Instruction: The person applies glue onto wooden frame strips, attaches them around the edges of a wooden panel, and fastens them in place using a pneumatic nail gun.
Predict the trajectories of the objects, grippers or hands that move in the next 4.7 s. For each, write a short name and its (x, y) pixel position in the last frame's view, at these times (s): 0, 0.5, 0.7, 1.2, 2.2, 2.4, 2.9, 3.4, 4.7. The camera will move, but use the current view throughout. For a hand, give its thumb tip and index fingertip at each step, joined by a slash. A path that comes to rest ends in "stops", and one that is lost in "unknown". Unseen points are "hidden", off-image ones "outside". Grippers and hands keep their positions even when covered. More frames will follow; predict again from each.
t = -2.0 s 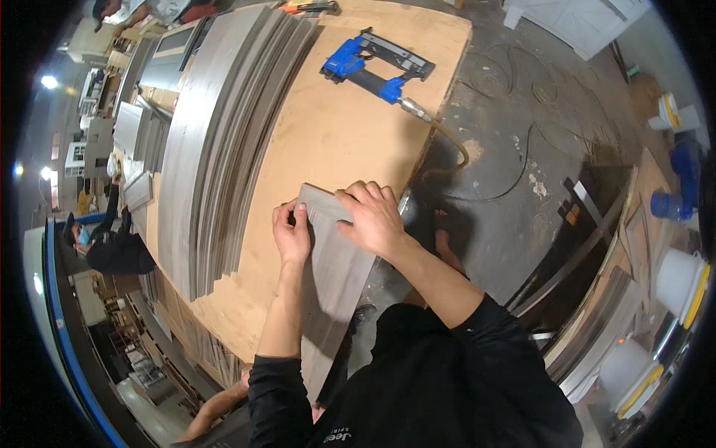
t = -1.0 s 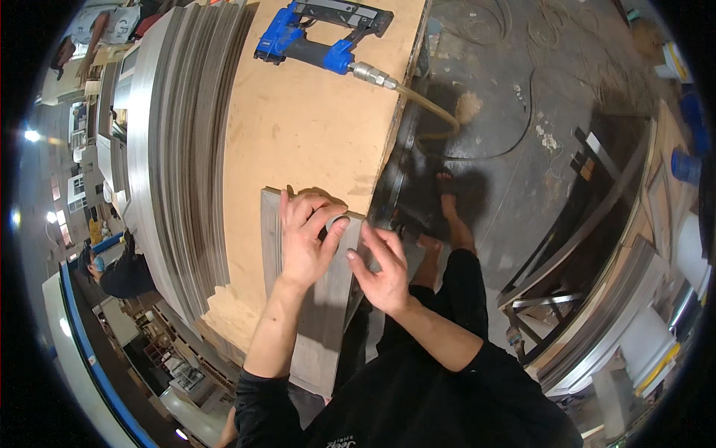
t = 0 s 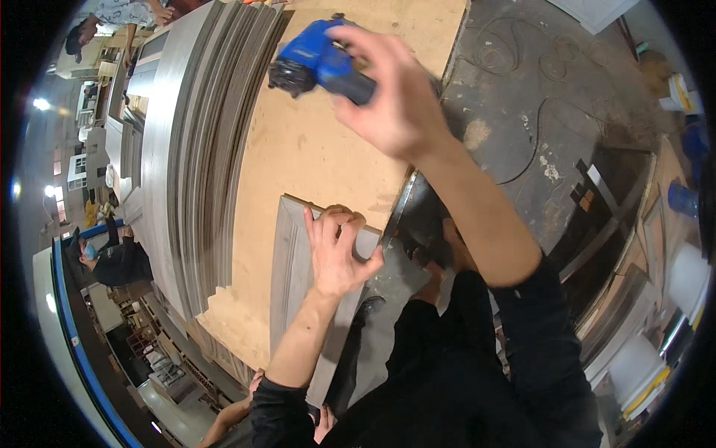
grey wooden framed panel: (310, 293) (329, 300) (331, 302) (335, 300) (294, 318) (306, 318) (310, 324) (335, 341) (335, 336)
blue pneumatic nail gun: (330, 65) (439, 282) (427, 279) (421, 276) (471, 222) (475, 222) (471, 212) (458, 217) (455, 237)
left hand: (377, 247)/(363, 222) (372, 243)/(361, 217) (367, 243)/(358, 217) (367, 244)/(353, 220) (378, 249)/(364, 240) (330, 229)/(298, 231) (327, 228)/(304, 230) (377, 256)/(348, 254) (411, 282)/(365, 269)
right hand: (347, 92)/(340, 31) (438, 308)/(437, 249) (418, 304)/(415, 253) (410, 300)/(411, 250) (487, 256)/(452, 202) (493, 253)/(452, 208) (489, 243)/(444, 196) (482, 239)/(432, 198) (484, 259)/(429, 237)

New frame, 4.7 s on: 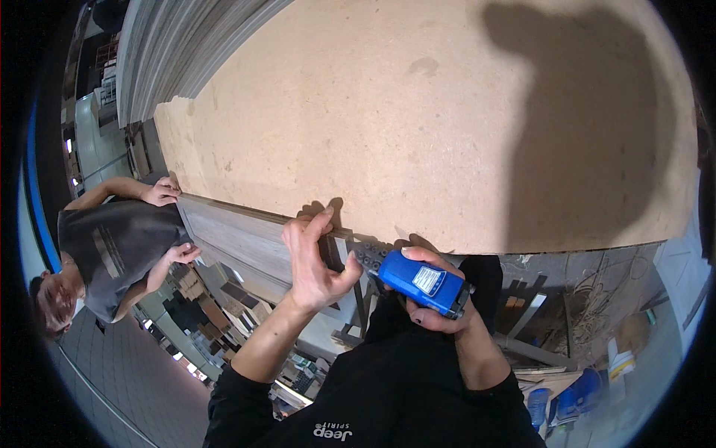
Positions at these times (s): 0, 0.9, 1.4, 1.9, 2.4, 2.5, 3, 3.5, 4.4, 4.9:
grey wooden framed panel: (255, 246) (243, 244) (257, 230) (287, 180) (277, 188) (277, 183) (272, 184) (257, 203) (284, 138) (283, 128)
blue pneumatic nail gun: (416, 281) (530, 81) (528, 11) stops
left hand: (353, 254)/(330, 212) (366, 216)/(346, 169) (309, 258)/(298, 265) (393, 223)/(413, 218) (225, 202)/(225, 198) (219, 207)/(216, 207) (220, 203)/(216, 203) (204, 227)/(211, 227) (208, 159)/(209, 152) (222, 173)/(226, 176)
right hand: (412, 317)/(403, 251) (500, 126)/outside (355, 203)/(346, 177) (412, 99)/(408, 66) (434, 135)/(444, 112) (442, 135)/(454, 115) (429, 146)/(442, 130) (459, 189)/(466, 172) (437, 43)/(453, 16) (477, 68)/(478, 66)

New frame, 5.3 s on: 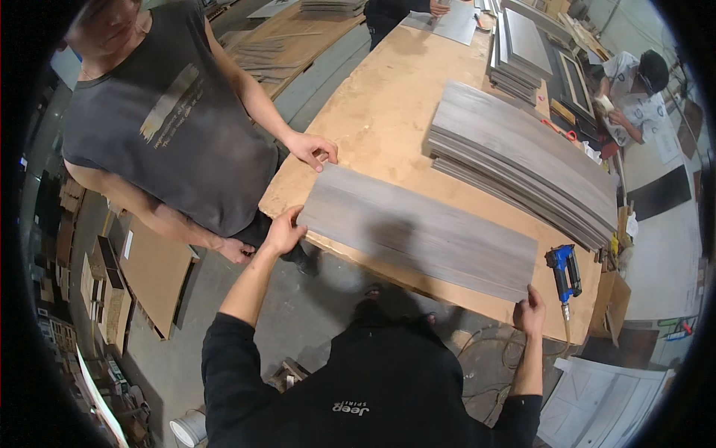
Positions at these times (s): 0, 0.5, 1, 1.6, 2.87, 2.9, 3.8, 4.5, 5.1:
left hand: (306, 224)/(301, 207) (302, 232)/(301, 211) (301, 232)/(301, 211) (303, 205)/(299, 202) (316, 176)/(317, 173) (316, 177)/(317, 174) (314, 179)/(312, 172) (301, 211)/(299, 212) (300, 231)/(297, 211)
right hand: (523, 299)/(528, 286) (516, 302)/(523, 290) (516, 302)/(523, 294) (526, 282)/(525, 281) (526, 253)/(526, 246) (527, 253)/(527, 246) (527, 250)/(530, 245) (535, 270)/(534, 271) (520, 292)/(527, 280)

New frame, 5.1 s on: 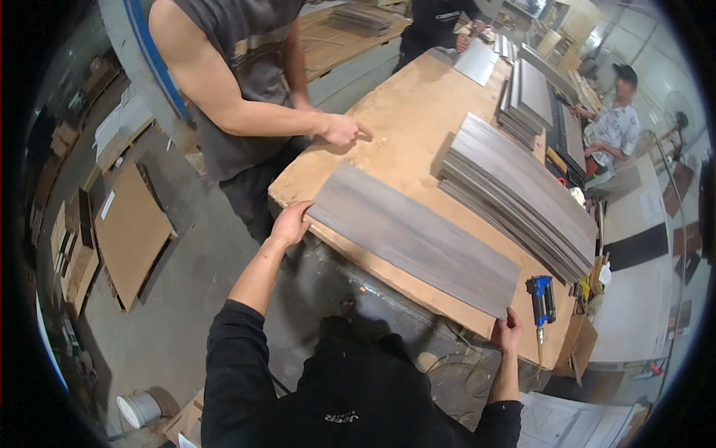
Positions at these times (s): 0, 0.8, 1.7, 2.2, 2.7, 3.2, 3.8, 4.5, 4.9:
grey wooden framed panel: (414, 237) (422, 241) (417, 242) (426, 257) (410, 262) (415, 263) (440, 262) (433, 264) (437, 270)
blue pneumatic nail gun: (541, 300) (541, 300) (541, 300) (541, 300) (544, 298) (552, 320) stops
left hand: (312, 221)/(313, 202) (309, 219)/(310, 203) (309, 200)/(307, 203) (308, 205)/(308, 208) (310, 197)/(302, 200) (317, 201)/(308, 204) (341, 206)/(338, 209) (399, 318)/(395, 318) (412, 328)/(405, 328)
right hand: (501, 318)/(508, 308) (496, 321)/(504, 309) (508, 305)/(506, 306) (504, 315)/(503, 316) (530, 308)/(538, 300) (532, 316)/(540, 311) (522, 315)/(523, 309) stops

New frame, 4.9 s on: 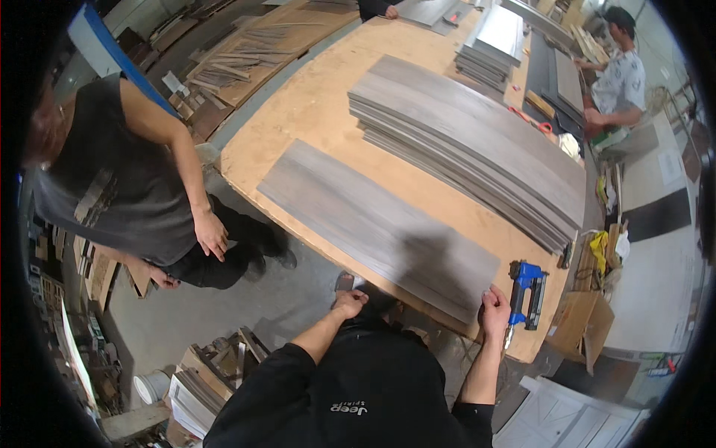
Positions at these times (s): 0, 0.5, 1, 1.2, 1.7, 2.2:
left hand: (367, 296)/(363, 296) (371, 326)/(366, 325) (373, 367)/(372, 364) (372, 355)/(370, 348) (387, 289)/(390, 274) (359, 259)/(358, 254)
right hand: (484, 293)/(489, 285) (484, 294)/(488, 285) (481, 284)/(488, 272) (480, 284)/(487, 274) (480, 294)/(487, 284) (417, 217)/(421, 206)

